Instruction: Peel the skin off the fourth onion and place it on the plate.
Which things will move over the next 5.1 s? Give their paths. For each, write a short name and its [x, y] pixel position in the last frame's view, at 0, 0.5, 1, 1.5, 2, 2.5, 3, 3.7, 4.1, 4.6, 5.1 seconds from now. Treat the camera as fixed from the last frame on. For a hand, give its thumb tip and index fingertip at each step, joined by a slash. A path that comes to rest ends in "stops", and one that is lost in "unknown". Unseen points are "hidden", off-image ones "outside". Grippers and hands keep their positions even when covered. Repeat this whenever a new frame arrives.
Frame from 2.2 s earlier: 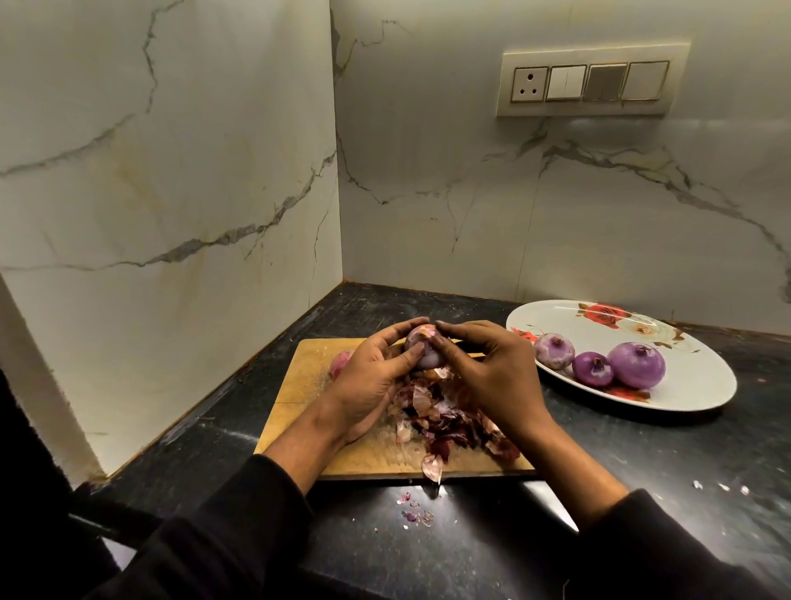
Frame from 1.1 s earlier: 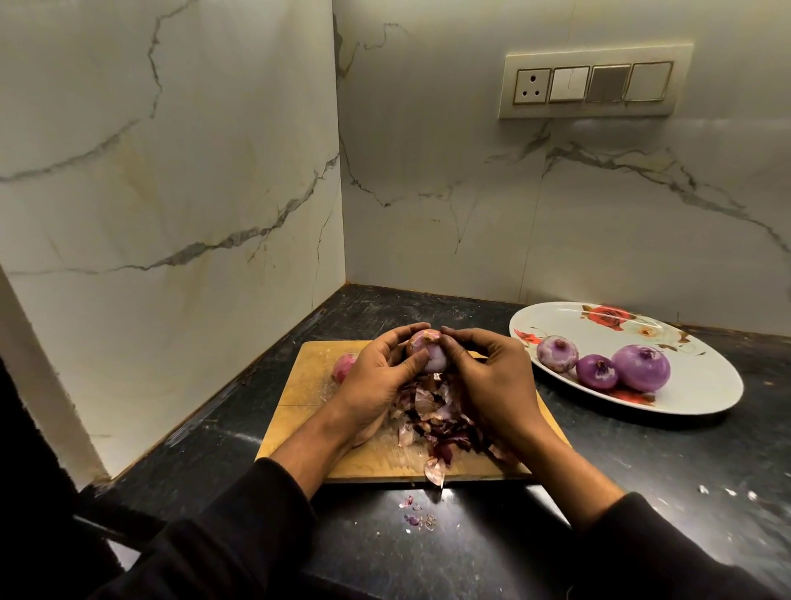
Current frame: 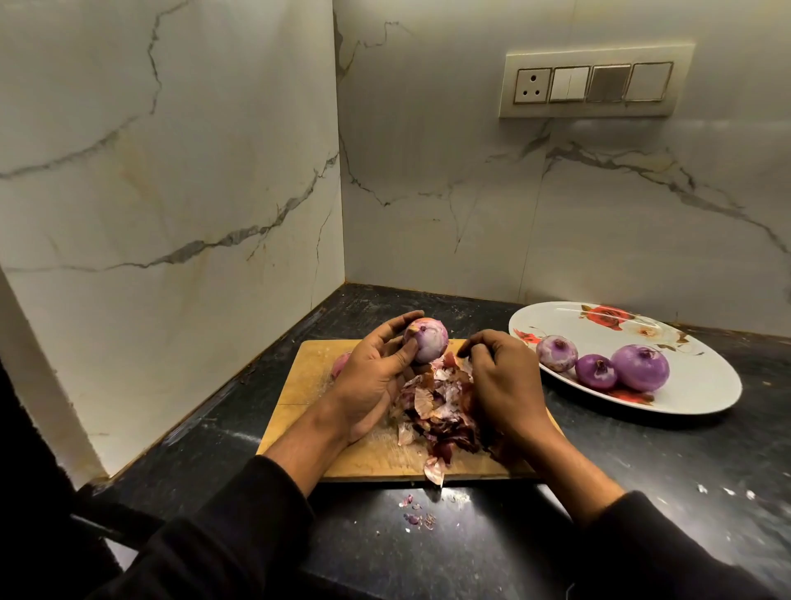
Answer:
small red onion: [426, 339] [418, 340] [424, 338] [424, 351] [423, 354] [423, 354] [421, 349] [421, 348] [421, 347] [422, 344] [412, 333]
left hand: [416, 342]/[424, 319] [416, 335]/[409, 324] [412, 332]/[422, 320] [409, 335]/[435, 337] [404, 330]/[434, 342] [406, 328]/[433, 357] [404, 330]/[440, 349] [398, 330]/[437, 352] [395, 328]/[439, 352] [398, 332]/[436, 346] [394, 328]/[417, 328]
right hand: [478, 342]/[461, 355] [449, 348]/[444, 333] [438, 347]/[440, 324] [435, 375]/[437, 356] [434, 367]/[436, 351] [431, 378]/[431, 352] [434, 367]/[437, 350] [441, 367]/[435, 355] [442, 364]/[439, 343] [439, 362]/[441, 351] [445, 348]/[440, 353]

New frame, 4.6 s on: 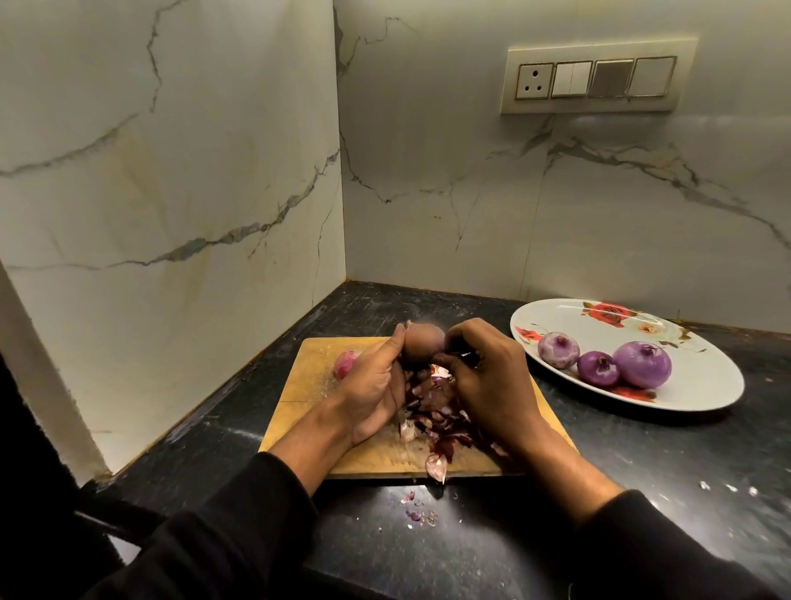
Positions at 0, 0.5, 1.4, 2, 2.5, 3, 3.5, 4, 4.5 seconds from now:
left hand: [399, 329]/[437, 343] [396, 325]/[418, 326] [425, 347]/[427, 328] [427, 349]/[430, 327] [425, 349]/[429, 327] [423, 340]/[435, 328] [420, 336]/[433, 322] [416, 332]/[430, 321] [411, 331]/[407, 318]
right hand: [441, 359]/[443, 348] [447, 345]/[442, 350] [442, 342]/[440, 330] [445, 339]/[444, 332] [446, 340]/[444, 338] [449, 332]/[444, 329] [462, 328]/[455, 332] [472, 325]/[460, 330] [439, 337]/[437, 321]

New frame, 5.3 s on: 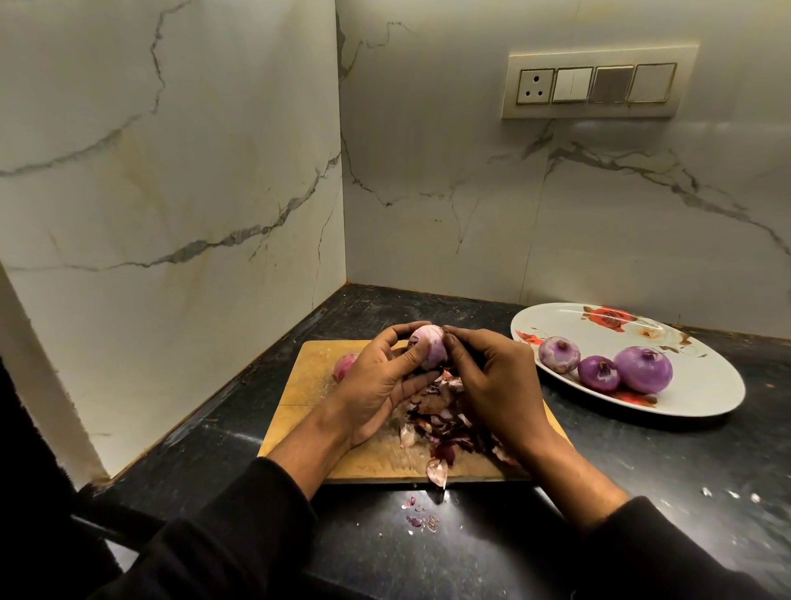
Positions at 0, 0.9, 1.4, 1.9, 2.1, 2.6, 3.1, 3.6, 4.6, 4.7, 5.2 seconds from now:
small red onion: [429, 346] [430, 350] [437, 361] [436, 359] [436, 355] [420, 337] [430, 347] [434, 347] [433, 355] stops
left hand: [426, 344]/[430, 328] [431, 352]/[435, 329] [438, 363]/[446, 337] [432, 357]/[440, 334] [434, 356]/[439, 327] [414, 332]/[420, 322] [423, 340]/[427, 332] [424, 341]/[433, 332] [428, 349]/[439, 335] [428, 349]/[438, 332] [424, 344]/[436, 329]
right hand: [450, 340]/[446, 320] [449, 339]/[444, 329] [457, 338]/[450, 350] [454, 339]/[448, 346] [459, 339]/[454, 340] [470, 348]/[451, 332] [448, 343]/[444, 320] [457, 334]/[451, 334] [455, 340]/[444, 339] [456, 339]/[443, 337] [449, 340]/[443, 344]

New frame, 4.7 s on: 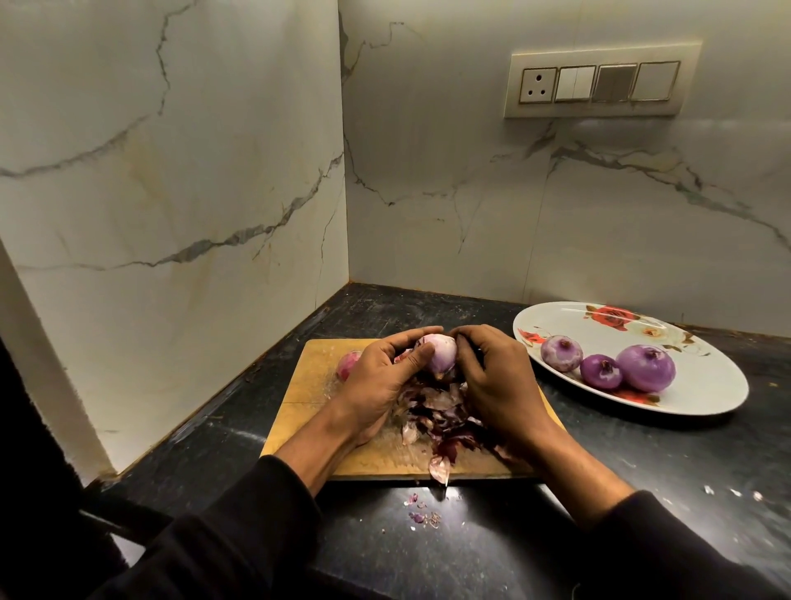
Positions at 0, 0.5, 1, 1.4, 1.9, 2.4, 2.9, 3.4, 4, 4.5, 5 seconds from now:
left hand: [430, 347]/[441, 330] [426, 342]/[439, 328] [430, 345]/[442, 330] [433, 347]/[444, 330] [431, 346]/[442, 328] [411, 332]/[428, 318] [418, 332]/[423, 323] [428, 345]/[429, 326] [436, 354]/[434, 326] [438, 355]/[435, 327] [426, 338]/[433, 323]
right hand: [458, 338]/[446, 335] [452, 338]/[445, 343] [453, 336]/[447, 337] [459, 334]/[453, 336] [458, 336]/[454, 340] [470, 335]/[461, 330] [442, 337]/[443, 322] [451, 339]/[438, 329] [462, 331]/[450, 339] [467, 329]/[454, 336] [459, 326]/[446, 350]

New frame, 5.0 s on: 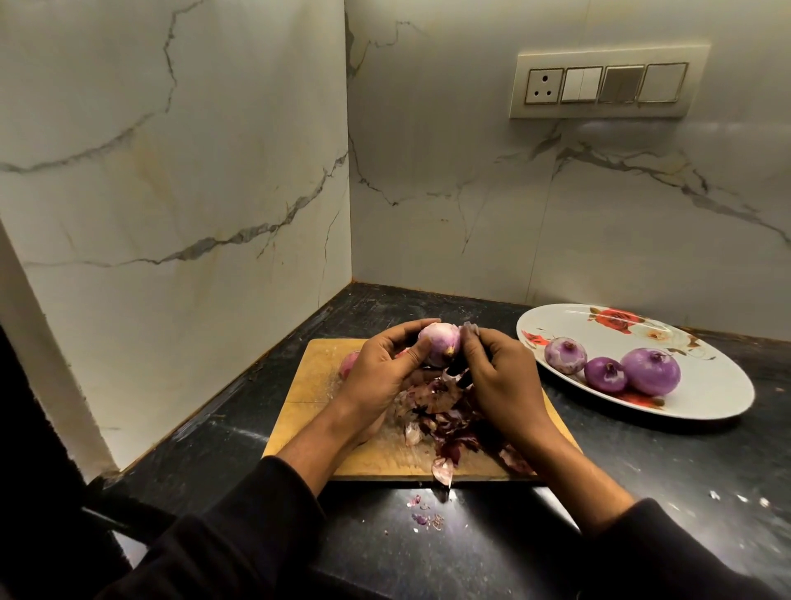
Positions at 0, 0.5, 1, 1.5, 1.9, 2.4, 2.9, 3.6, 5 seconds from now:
right hand: [464, 327]/[450, 351] [475, 323]/[463, 348] [458, 332]/[444, 345] [463, 326]/[449, 335] [461, 332]/[448, 338] [467, 333]/[453, 336] [440, 351]/[456, 328] [455, 343]/[458, 338] [434, 359]/[451, 340]

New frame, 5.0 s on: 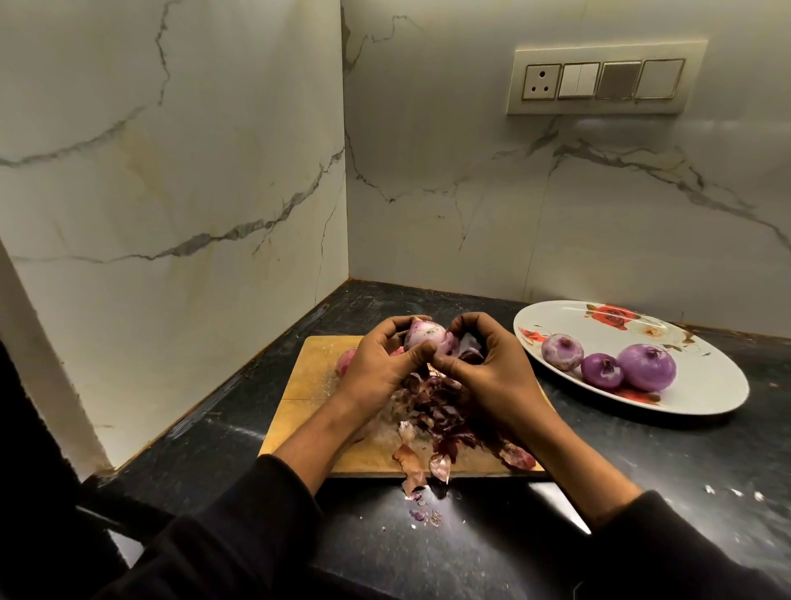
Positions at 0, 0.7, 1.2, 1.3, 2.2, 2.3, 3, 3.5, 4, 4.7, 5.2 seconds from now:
small red onion: [428, 340] [432, 336] [415, 325] [411, 329] [431, 341] [432, 343] [430, 341] [434, 335] [434, 336] [431, 339] [435, 333]
left hand: [434, 345]/[428, 322] [426, 330]/[430, 328] [403, 314]/[422, 319] [404, 314]/[421, 321] [429, 341]/[438, 324] [429, 340]/[440, 327] [424, 333]/[431, 327] [416, 326]/[436, 325] [420, 327]/[437, 330] [430, 343]/[436, 325] [424, 333]/[439, 313]
right hand: [431, 355]/[448, 337] [444, 349]/[450, 336] [449, 347]/[438, 336] [435, 352]/[427, 352] [431, 362]/[449, 339] [430, 364]/[449, 342] [432, 360]/[442, 345] [443, 347]/[456, 330] [437, 353]/[452, 335] [427, 361]/[451, 332] [429, 352]/[453, 321]

